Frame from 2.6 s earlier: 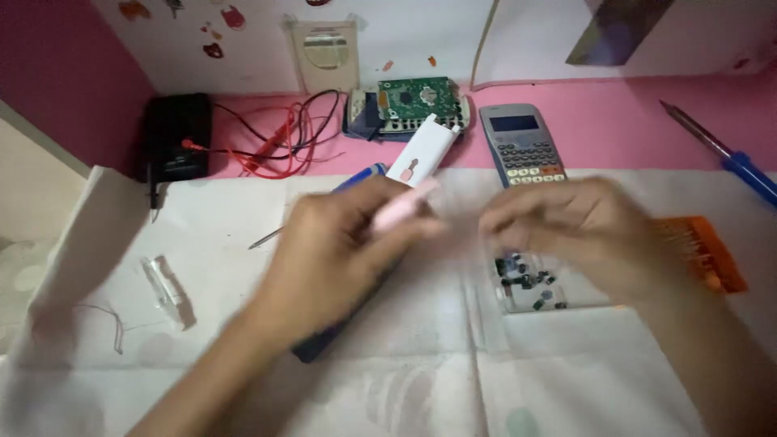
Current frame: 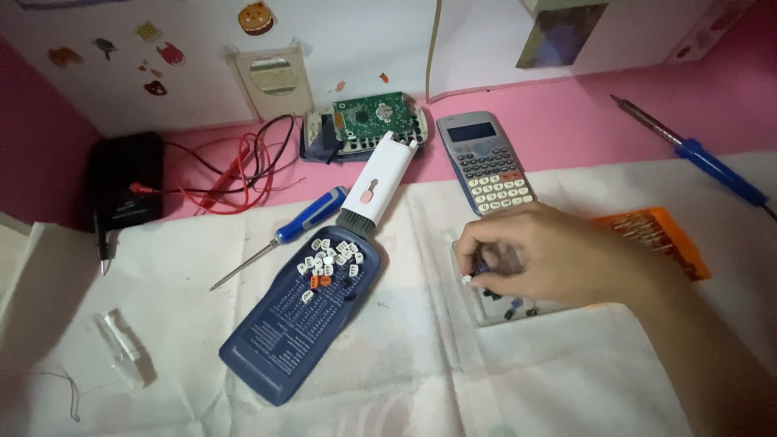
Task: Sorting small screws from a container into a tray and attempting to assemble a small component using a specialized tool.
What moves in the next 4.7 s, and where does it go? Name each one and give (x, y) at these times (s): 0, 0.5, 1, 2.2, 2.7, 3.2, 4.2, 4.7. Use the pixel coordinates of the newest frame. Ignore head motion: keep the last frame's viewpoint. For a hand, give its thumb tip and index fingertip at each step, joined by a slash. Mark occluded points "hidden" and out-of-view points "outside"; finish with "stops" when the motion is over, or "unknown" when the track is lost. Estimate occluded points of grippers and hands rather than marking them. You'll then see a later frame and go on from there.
pink cleaning pen with grey tip: hidden hidden hidden (373, 236) (379, 249) stops
small white calculator key: (466, 279) (474, 248) (447, 230) (414, 228) (415, 230) (417, 231) hidden hidden
right hand: (479, 284)/(476, 282) (483, 257)/(457, 261) (447, 245)/(439, 229) (424, 240)/(416, 216) (421, 238)/(418, 209) (418, 240)/(422, 200) (416, 240)/(418, 204) (413, 241)/(416, 205)

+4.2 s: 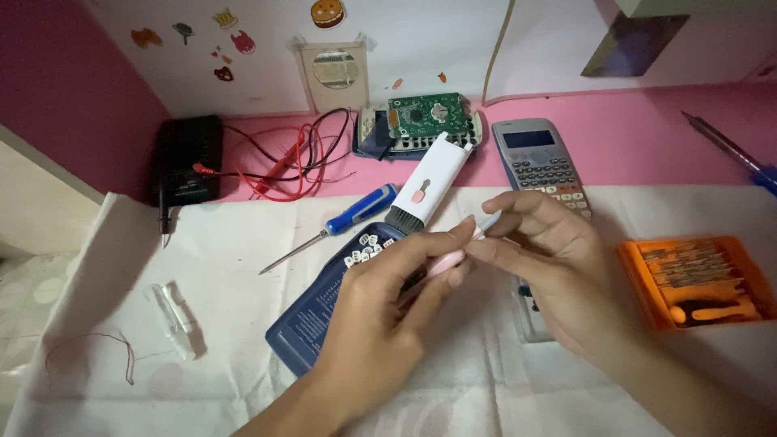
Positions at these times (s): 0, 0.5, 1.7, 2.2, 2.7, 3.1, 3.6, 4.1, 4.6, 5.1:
left hand: (458, 271)/(472, 230) (460, 272)/(471, 236) (460, 269)/(467, 251) (458, 270)/(463, 257) (459, 271)/(468, 249) (459, 275)/(468, 251) (462, 277)/(473, 251) (465, 283)/(472, 255) (468, 286)/(479, 250) (468, 285)/(481, 247)
right hand: (479, 248)/(484, 212) (476, 249)/(481, 213) (472, 250)/(489, 236) (469, 251)/(483, 244) (472, 251)/(487, 248) (475, 251)/(495, 252) (480, 252)/(504, 253) (482, 258)/(508, 254) (486, 257)/(511, 251) (486, 257)/(514, 257)

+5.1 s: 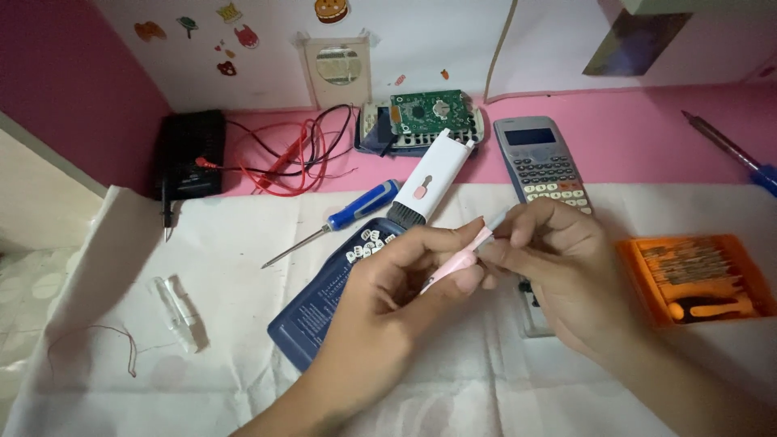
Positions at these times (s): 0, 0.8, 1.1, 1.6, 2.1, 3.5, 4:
pink cleaning pen with grey tip: (460, 259) (461, 257) (459, 259) (455, 259) (457, 261) (452, 259) (446, 249)
left hand: (475, 276)/(487, 239) (475, 276)/(490, 243) (475, 274)/(490, 244) (473, 274)/(485, 239) (474, 276)/(483, 247) (470, 273)/(481, 243) (462, 260)/(474, 240)
right hand: (490, 251)/(518, 250) (493, 249)/(523, 249) (496, 252)/(524, 248) (492, 251)/(521, 247) (492, 252)/(515, 244) (488, 248)/(505, 244) (499, 233)/(482, 209)

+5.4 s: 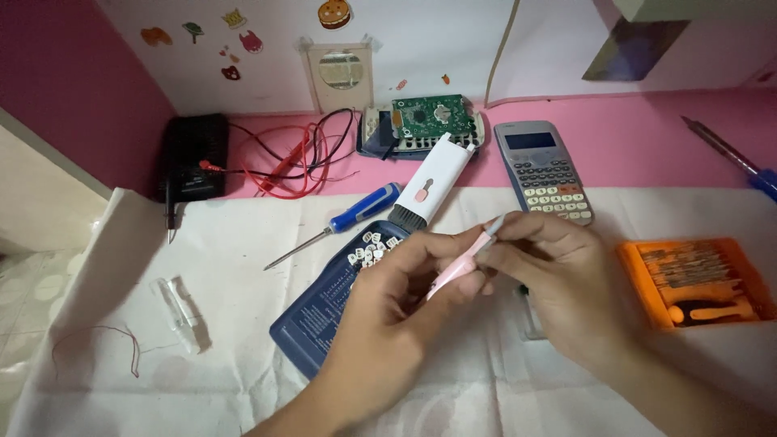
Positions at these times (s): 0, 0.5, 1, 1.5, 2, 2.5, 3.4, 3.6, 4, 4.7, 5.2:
left hand: (478, 280)/(488, 250) (483, 285)/(490, 249) (482, 282)/(489, 246) (479, 283)/(486, 248) (481, 281)/(487, 249) (476, 279)/(485, 242) (471, 274)/(480, 241) (468, 272)/(474, 241) (470, 276)/(476, 242) (472, 275)/(478, 246) (468, 268)/(475, 238)
right hand: (486, 251)/(492, 240) (495, 250)/(502, 243) (488, 244)/(493, 239) (487, 244)/(485, 244) (485, 248)/(484, 246) (482, 244)/(483, 246) (479, 252)/(481, 234) (484, 250)/(480, 232) (475, 254)/(483, 221) (479, 249)/(490, 220) (476, 249)/(485, 216)

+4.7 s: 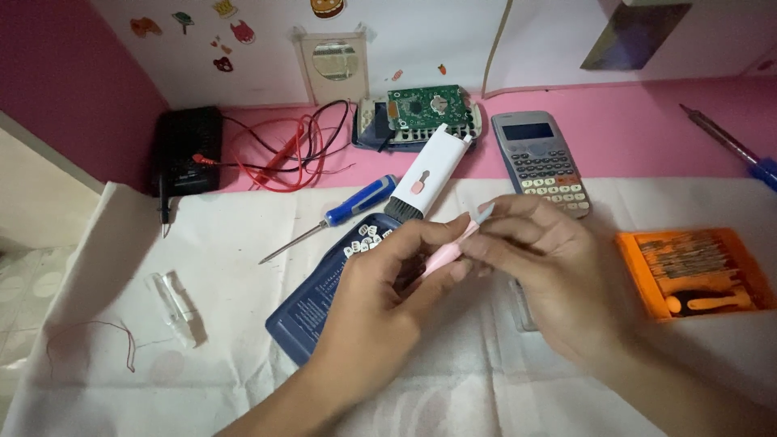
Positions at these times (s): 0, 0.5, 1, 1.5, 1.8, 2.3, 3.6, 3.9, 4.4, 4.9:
right hand: (474, 241)/(485, 212) (471, 241)/(480, 207) (468, 248)/(464, 206) (477, 243)/(477, 203) (477, 246)/(478, 207) (481, 240)/(482, 207) (478, 241)/(480, 212) (479, 242)/(478, 213) (477, 244)/(476, 215) (483, 238)/(483, 210)

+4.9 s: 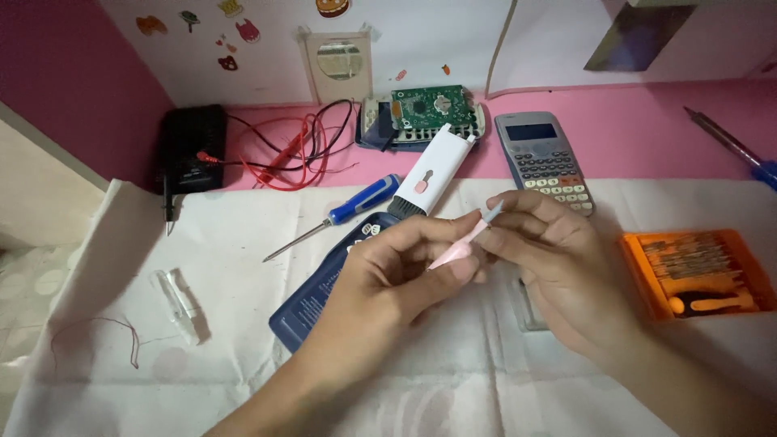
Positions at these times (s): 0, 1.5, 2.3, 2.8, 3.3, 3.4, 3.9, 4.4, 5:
left hand: (471, 266)/(483, 236) (477, 271)/(481, 239) (486, 279)/(492, 246) (484, 281)/(493, 246) (479, 274)/(487, 236) stops
right hand: (488, 236)/(488, 209) (485, 246)/(493, 209) (480, 255)/(491, 211) (487, 249)/(495, 205) (482, 250)/(486, 195) (479, 251)/(483, 197) (492, 235)/(496, 192) (477, 252)/(495, 237) (494, 237)/(508, 208)

